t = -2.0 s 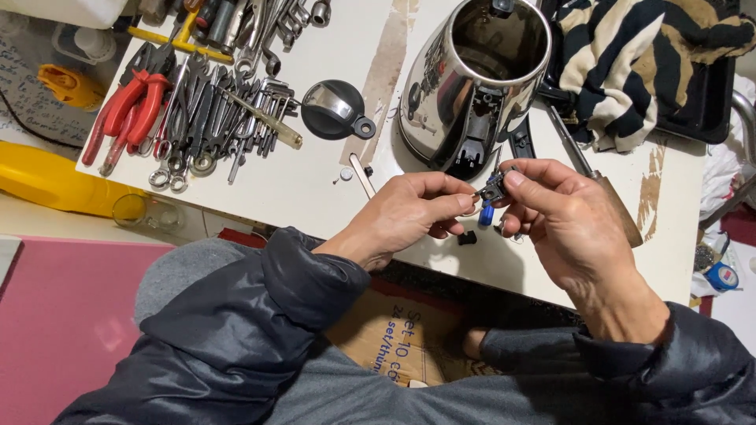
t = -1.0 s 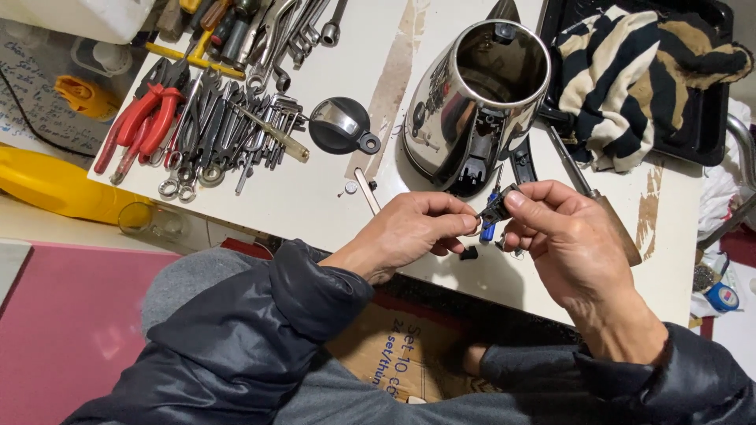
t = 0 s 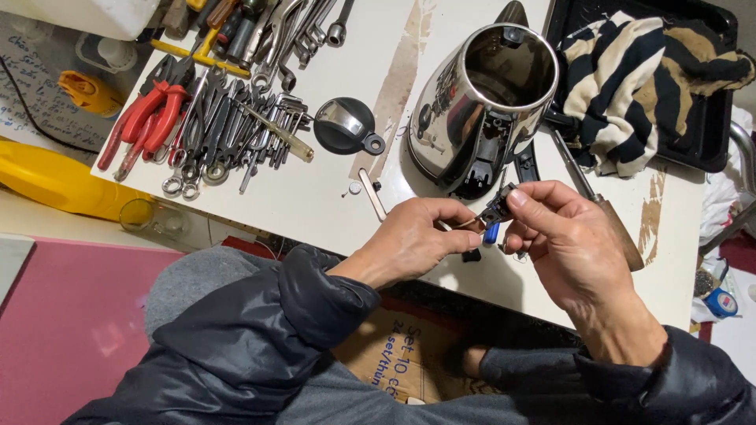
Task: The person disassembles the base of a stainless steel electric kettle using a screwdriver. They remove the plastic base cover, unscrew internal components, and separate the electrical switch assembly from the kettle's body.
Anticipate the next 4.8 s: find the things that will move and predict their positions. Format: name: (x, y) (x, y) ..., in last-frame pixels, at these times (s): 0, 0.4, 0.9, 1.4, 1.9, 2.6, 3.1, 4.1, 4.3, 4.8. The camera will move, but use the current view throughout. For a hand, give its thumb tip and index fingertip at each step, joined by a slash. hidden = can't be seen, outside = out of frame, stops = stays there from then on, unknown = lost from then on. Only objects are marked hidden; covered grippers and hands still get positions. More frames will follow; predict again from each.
black plastic switch assembly: (497, 207) (501, 198) (490, 190) (488, 152) (494, 146) stops
left hand: (479, 239)/(479, 234) (482, 234)/(480, 226) (492, 222)/(446, 192) (483, 174)/(471, 168) (484, 174)/(474, 168) (481, 187)/(475, 166) (478, 191)/(477, 163) (482, 176)/(488, 171) (482, 176)/(491, 172) (482, 169)/(483, 164)
right hand: (510, 197)/(514, 198) (522, 191)/(514, 195) (515, 197)/(510, 179) (508, 141)/(501, 125) (496, 152)/(509, 125) (491, 139)/(515, 115) (496, 146)/(503, 136) (504, 145)/(506, 136) (505, 148)/(504, 130) (508, 142)/(510, 126)

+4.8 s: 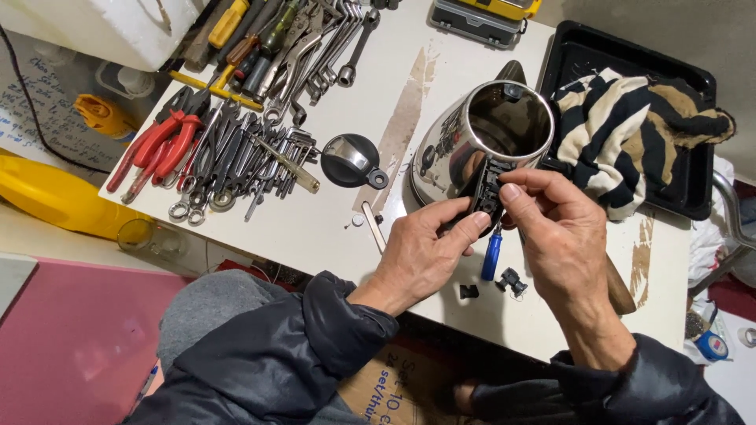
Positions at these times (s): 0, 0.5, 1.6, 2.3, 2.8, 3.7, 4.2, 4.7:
black plastic switch assembly: (491, 185) (489, 187) (484, 144) stops
curved black kettle handle cover: hidden hidden (524, 205) (537, 214) (545, 223) (602, 253) (580, 240) (576, 239)
left hand: (484, 213)/(484, 207) (483, 209)/(483, 212) (482, 170)/(458, 156) (514, 245)/(505, 238) (513, 246)/(502, 240) (577, 267)/(582, 238) (567, 265)/(576, 250) (556, 265)/(562, 260)
right hand: (508, 188)/(509, 174) (497, 207)/(505, 176) (548, 261)/(547, 244) (544, 278)/(535, 278) (538, 285)/(534, 289) (638, 257)/(631, 225) (600, 249)/(619, 200) (570, 253)/(589, 199)

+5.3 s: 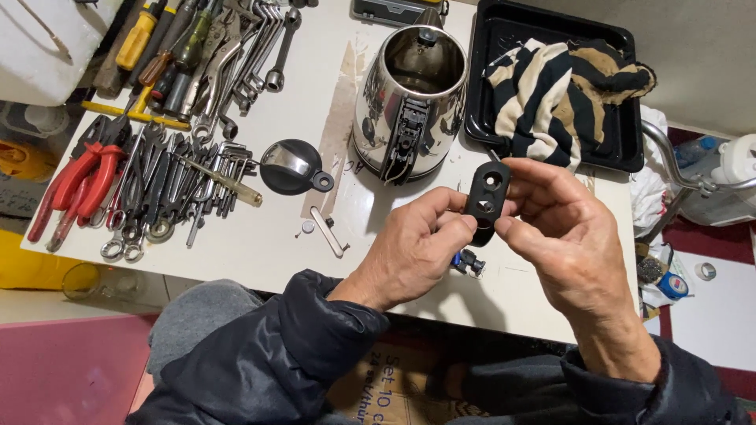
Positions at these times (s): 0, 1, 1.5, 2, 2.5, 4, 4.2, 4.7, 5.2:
curved black kettle handle cover: (486, 203) (468, 217) (463, 217) (462, 217) (462, 216) (455, 215) (456, 214) (454, 216) (448, 206)
left hand: (467, 221)/(482, 224) (465, 234)/(439, 254) (466, 233)/(442, 252) (464, 233)/(439, 252) (462, 232)/(440, 250) (455, 226)/(443, 242) (455, 226)/(441, 244) (450, 229)/(444, 248) (439, 213)/(425, 234)
right hand: (497, 222)/(504, 164) (478, 230)/(479, 188) (475, 231)/(475, 188) (477, 232)/(474, 187) (477, 230)/(476, 186) (483, 219)/(486, 189) (499, 255)/(476, 237) (485, 236)/(490, 247) (507, 243)/(503, 237)

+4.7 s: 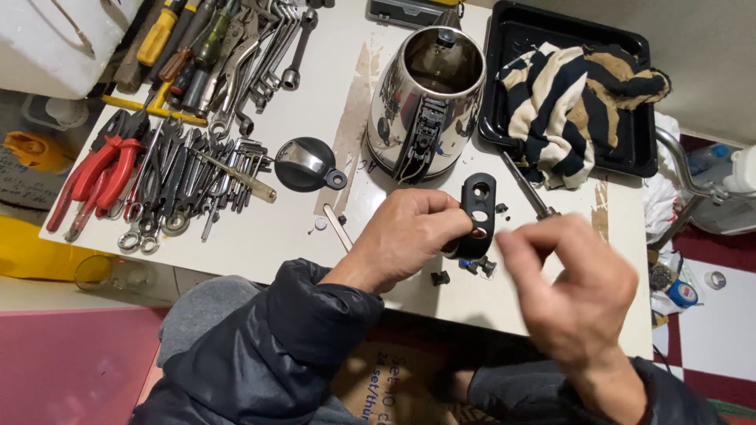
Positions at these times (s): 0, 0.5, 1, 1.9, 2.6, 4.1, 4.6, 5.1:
curved black kettle handle cover: (476, 213) (471, 203) (483, 220) (479, 218) (491, 221) (437, 145) (435, 138) (433, 135)
small black plastic button piece: (487, 267) (487, 267) (489, 267) (500, 256) stops
left hand: (471, 226)/(465, 244) (461, 210)/(447, 229) (473, 224)/(481, 237) (470, 228)/(486, 231) (487, 230)/(497, 236) (429, 132)/(444, 137) (424, 133)/(422, 134) (450, 161)/(418, 121)
right hand: (507, 233)/(512, 245) (524, 243)/(519, 238) (484, 279)/(495, 265) (499, 264)/(502, 245) (506, 224)/(511, 189) (416, 204)/(443, 155) (415, 192)/(448, 142) (422, 192)/(446, 140)

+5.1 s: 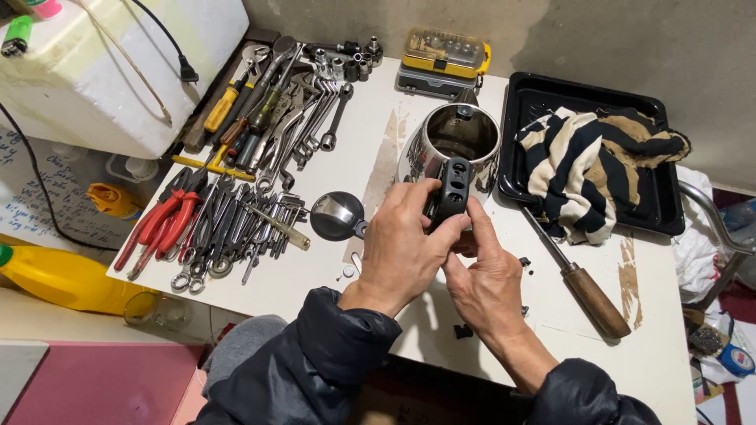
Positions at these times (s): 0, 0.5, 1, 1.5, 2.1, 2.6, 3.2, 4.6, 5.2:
curved black kettle handle cover: (451, 196) (447, 195) (448, 193) (450, 194) (443, 192) (401, 202) (445, 258) (466, 269) (459, 281)
left hand: (466, 221)/(438, 185) (463, 216)/(436, 182) (458, 214)/(435, 184) (458, 215)/(438, 188) (447, 217)/(428, 184) (408, 200)/(413, 180) (447, 221)/(479, 238) (466, 242)/(476, 260) (467, 244)/(466, 260)
right hand: (442, 245)/(463, 200) (438, 242)/(462, 189) (441, 240)/(466, 190) (439, 238)/(461, 188) (441, 249)/(465, 200) (457, 240)/(454, 215) (495, 222)/(487, 208) (506, 232)/(490, 247) (509, 237)/(491, 249)

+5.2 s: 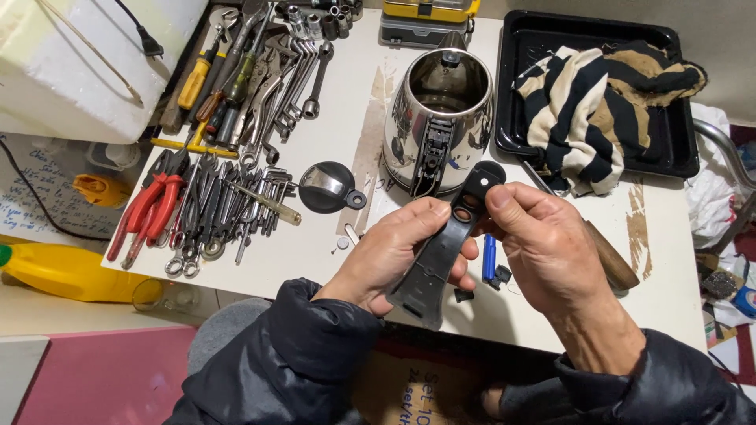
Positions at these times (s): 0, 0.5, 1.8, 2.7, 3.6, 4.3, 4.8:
curved black kettle handle cover: (443, 246) (437, 253) (442, 269) (436, 268) (463, 212) (466, 220) (462, 215)
left hand: (449, 205)/(450, 222) (446, 206)/(449, 223) (439, 202)/(444, 207) (433, 202)/(449, 198) (460, 234)/(461, 195) (472, 256)/(463, 211) (457, 243)/(458, 198)
right hand: (493, 194)/(476, 209) (490, 195)/(470, 211) (500, 201)/(472, 212) (497, 203)/(474, 197) (510, 207)/(489, 173) (492, 222)/(480, 167) (502, 210)/(482, 174)

